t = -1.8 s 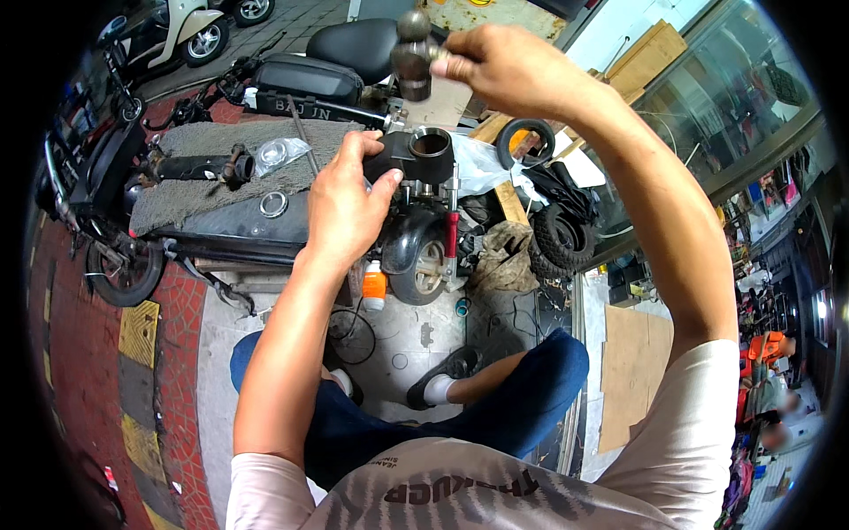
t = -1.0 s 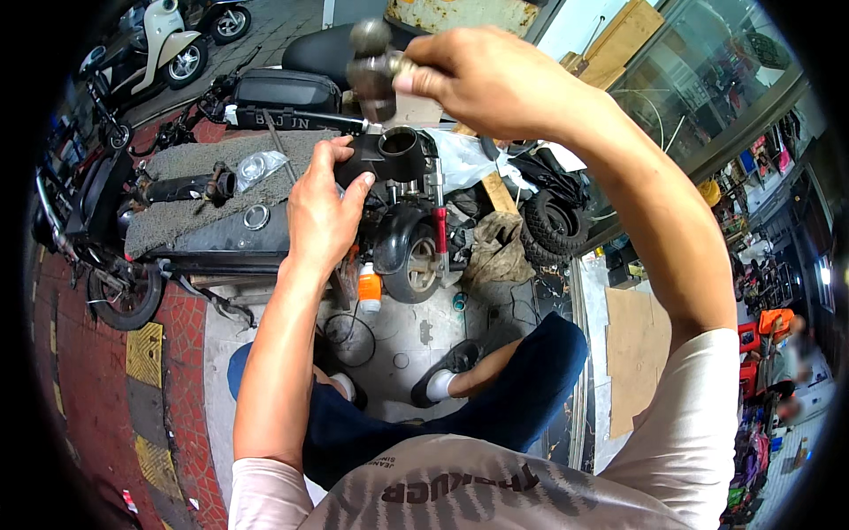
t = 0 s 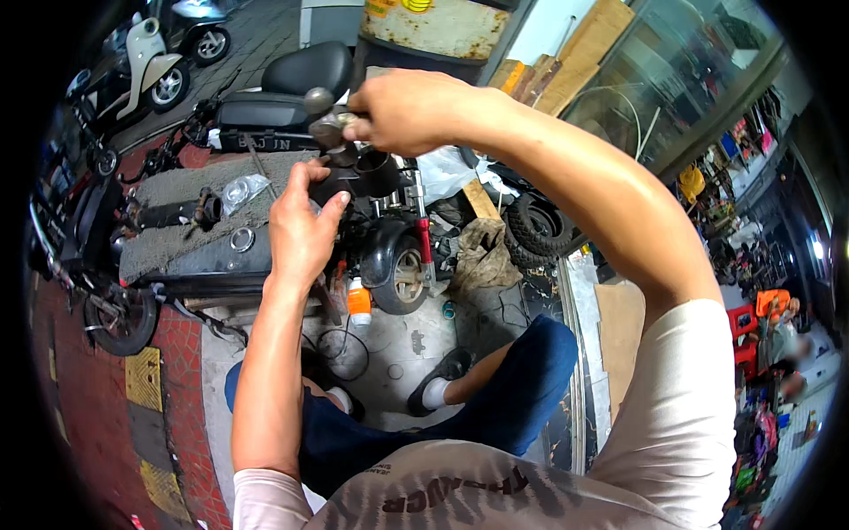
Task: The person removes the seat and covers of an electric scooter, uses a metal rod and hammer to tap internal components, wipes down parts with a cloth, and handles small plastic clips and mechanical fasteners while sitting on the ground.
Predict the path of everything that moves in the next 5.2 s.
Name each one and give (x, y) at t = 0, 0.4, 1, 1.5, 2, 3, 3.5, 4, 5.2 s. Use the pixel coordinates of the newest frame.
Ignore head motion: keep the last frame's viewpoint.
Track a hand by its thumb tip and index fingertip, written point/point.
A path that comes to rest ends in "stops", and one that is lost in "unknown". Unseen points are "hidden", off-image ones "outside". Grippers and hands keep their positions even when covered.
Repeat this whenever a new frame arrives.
ball-peen hammer: (337, 127) (349, 108) (378, 79) (469, 211) (458, 318) (417, 346) (395, 369) (398, 390) (398, 390)
small clear plastic bag: (244, 192) (244, 192) (244, 192) (244, 192) (244, 192) (244, 192) (303, 250) (372, 309) (383, 322)
shiny tapered roller bearing: (236, 193) (236, 193) (236, 193) (236, 193) (236, 193) hidden hidden (379, 320) (386, 327)
left hand: (340, 196)/(321, 176) (340, 192)/(320, 172) (339, 193)/(320, 175) (329, 183)/(321, 173) (134, 237)/(162, 246) (234, 213)/(231, 191) (234, 187)/(233, 171) (363, 300)/(374, 297) (394, 292)/(398, 298)
right hand: (352, 129)/(371, 118) (365, 121)/(383, 110) (393, 103)/(406, 96) (458, 222)/(459, 233) (446, 308)/(449, 314) (415, 356)/(417, 350) (394, 384)/(391, 377) (387, 299)/(375, 306) (402, 307)/(400, 311)

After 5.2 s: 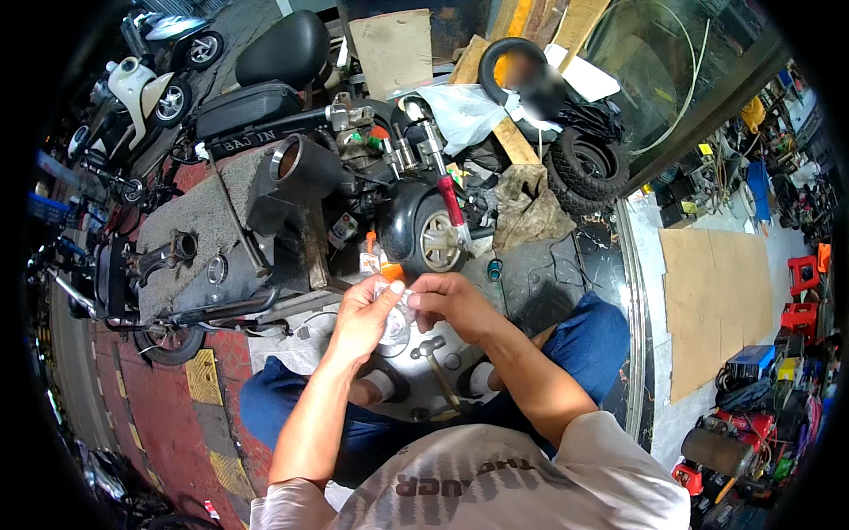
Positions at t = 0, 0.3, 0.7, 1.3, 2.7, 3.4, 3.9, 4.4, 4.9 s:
small clear plastic bag: (394, 318) (396, 321) (414, 337) (394, 328) (215, 197) hidden hidden hidden hidden
shiny tapered roller bearing: (393, 329) (395, 330) hidden hidden (418, 289) (398, 333) (507, 270) (607, 206) (608, 202)
silver bearing race ring: hidden hidden hidden hidden hidden (394, 340) (505, 278) (605, 216) (605, 214)
left hand: (400, 285)/(407, 290) (404, 296)/(409, 301) (411, 314)/(417, 322) (405, 290)/(408, 297) (202, 174)/(194, 172) (189, 192)/(184, 179) (338, 305)/(344, 287) (491, 290)/(486, 283) (495, 280)/(494, 278)
right hand: (412, 301)/(411, 305) (413, 308)/(418, 309) (417, 326)/(425, 329) (405, 382)/(409, 372) (433, 274)/(423, 278) (393, 323)/(387, 332) (556, 223)/(533, 232) (614, 198)/(593, 208) (609, 195)/(592, 210)

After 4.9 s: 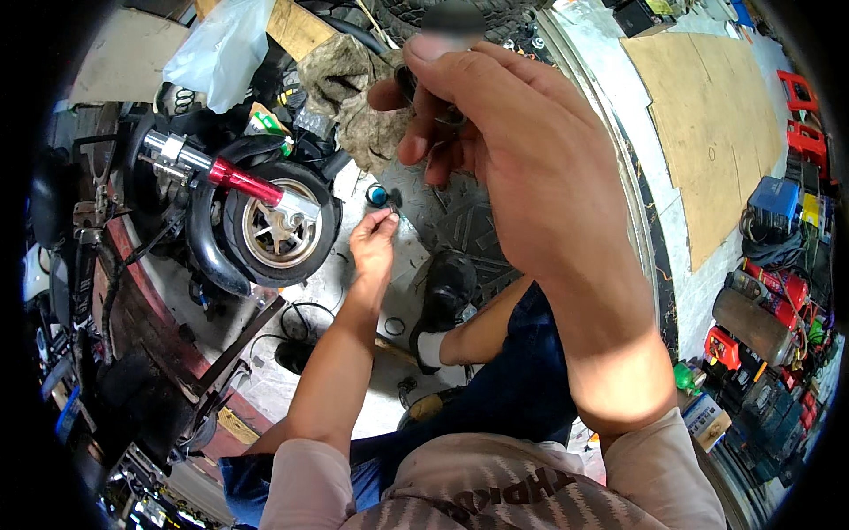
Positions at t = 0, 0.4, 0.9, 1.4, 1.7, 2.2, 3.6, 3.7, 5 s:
shiny tapered roller bearing: (418, 82) (314, 228) (282, 439) (281, 475) (256, 482) (244, 472) (248, 461) (251, 460) (274, 360)
silver bearing race ring: (447, 109) (346, 233) (295, 451) (303, 484) (289, 495) (273, 485) (272, 478) (277, 478) hidden
dark worn bearing: (391, 216) (296, 268) (209, 439) (209, 464) (208, 474) (204, 466) hidden hidden hidden
left hand: (390, 213)/(389, 209) (305, 301)/(292, 281) (227, 461)/(221, 446) (236, 485)/(217, 465) (231, 490)/(217, 478) (228, 484)/(210, 462) (223, 450)/(220, 433) (226, 441)/(222, 422) (259, 344)/(282, 342)
right hand: (427, 45)/(404, 114) (331, 199)/(335, 254) (313, 468)/(289, 439) (266, 470)/(263, 467) (261, 471)/(258, 489) (245, 458)/(247, 486) (248, 453)/(246, 480) (250, 450)/(249, 480) (284, 383)/(280, 367)

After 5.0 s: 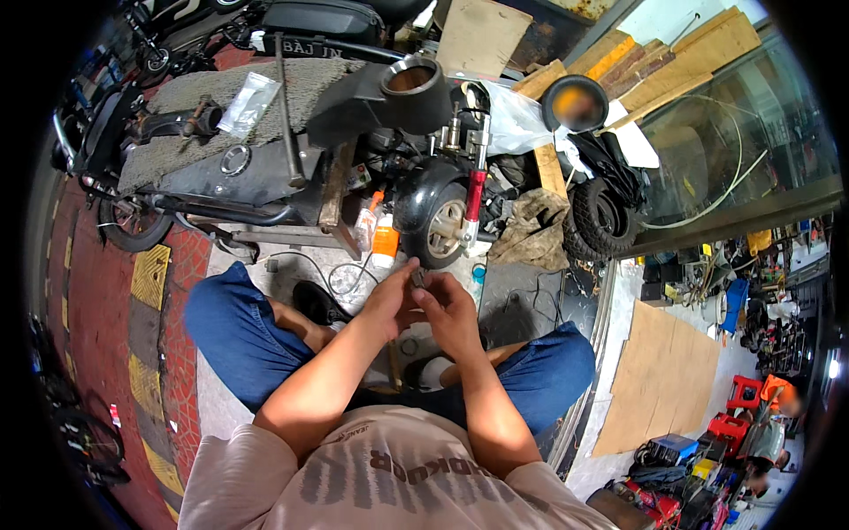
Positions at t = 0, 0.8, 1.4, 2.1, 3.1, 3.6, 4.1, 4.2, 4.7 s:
shiny tapered roller bearing: (418, 277) (389, 321) (268, 164) hidden hidden hidden hidden hidden hidden
silver bearing race ring: hidden (402, 334) (429, 309) (436, 226) (454, 143) (488, 140) (398, 164) (374, 173) (346, 212)
left hand: (411, 260)/(429, 275) (385, 313)/(397, 323) (273, 173)/(266, 145) (389, 104)/(391, 56) (475, 29)/(445, 87) (472, 25)/(453, 75) (467, 25)/(448, 73) (468, 26)/(449, 74) (478, 30)/(450, 73)
right hand: (420, 293)/(421, 284) (404, 329)/(406, 319) (438, 292)/(429, 299) (461, 227)/(443, 222) (451, 179)/(458, 170) (509, 151)/(498, 144) (410, 163)/(398, 162) (386, 173)/(377, 174) (358, 208)/(351, 211)

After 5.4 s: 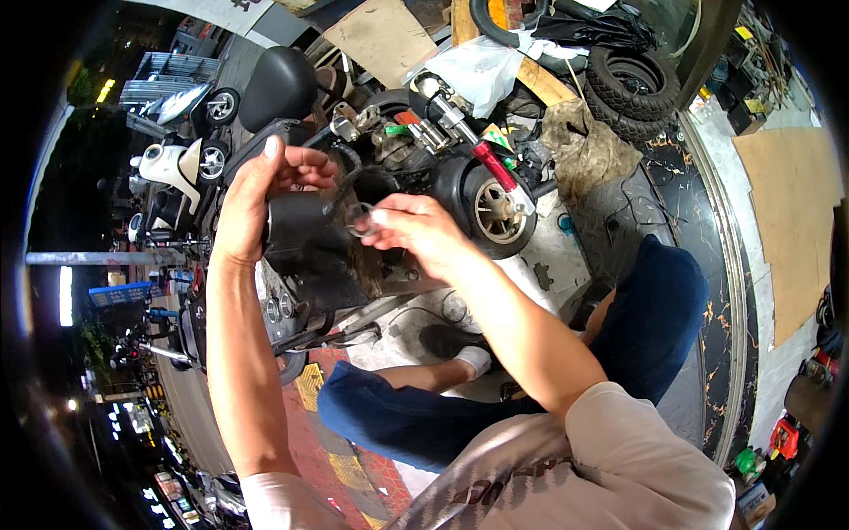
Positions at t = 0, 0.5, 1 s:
silver bearing race ring: (361, 219) (324, 217) (322, 212)
left hand: (270, 132)/(322, 160) (279, 137)/(317, 188) (293, 130)/(317, 189)
right hand: (378, 213)/(371, 219) (328, 223)/(326, 223) (370, 211)/(365, 215)

